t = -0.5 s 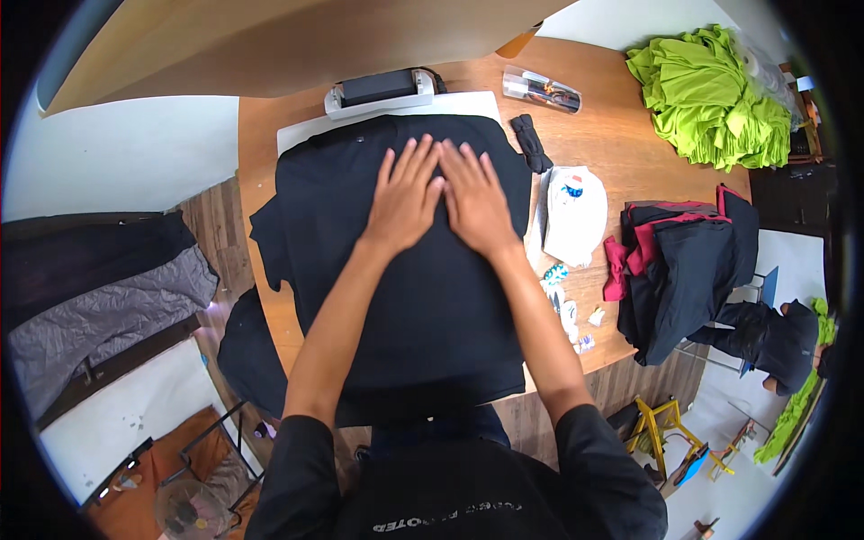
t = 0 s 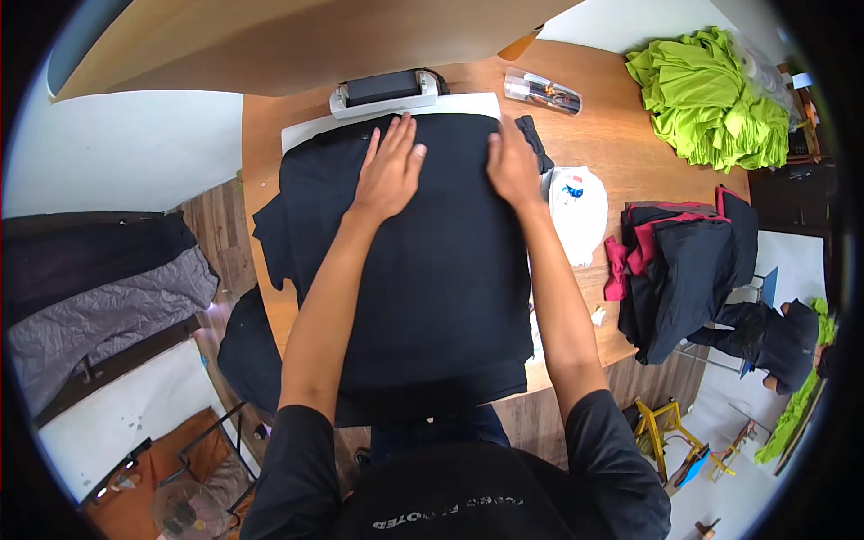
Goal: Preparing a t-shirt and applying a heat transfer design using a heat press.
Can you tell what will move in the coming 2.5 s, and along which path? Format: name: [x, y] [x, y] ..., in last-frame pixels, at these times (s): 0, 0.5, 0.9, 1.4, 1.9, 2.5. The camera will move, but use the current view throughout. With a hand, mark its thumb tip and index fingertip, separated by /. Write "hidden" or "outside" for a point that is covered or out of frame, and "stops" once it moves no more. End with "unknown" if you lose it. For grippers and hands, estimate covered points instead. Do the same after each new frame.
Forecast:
black t-shirt: [419, 259] [410, 241] [416, 234] stops
left hand: [414, 148]/[407, 119] [345, 246]/[333, 216] [312, 213]/[298, 201] [282, 204]/[280, 197] [345, 106]/[342, 92] [358, 119]/[345, 98]
right hand: [491, 138]/[497, 115] [431, 234]/[434, 198] [504, 208]/[511, 180] [507, 199]/[513, 172] [509, 205]/[515, 177] [497, 207]/[504, 180]

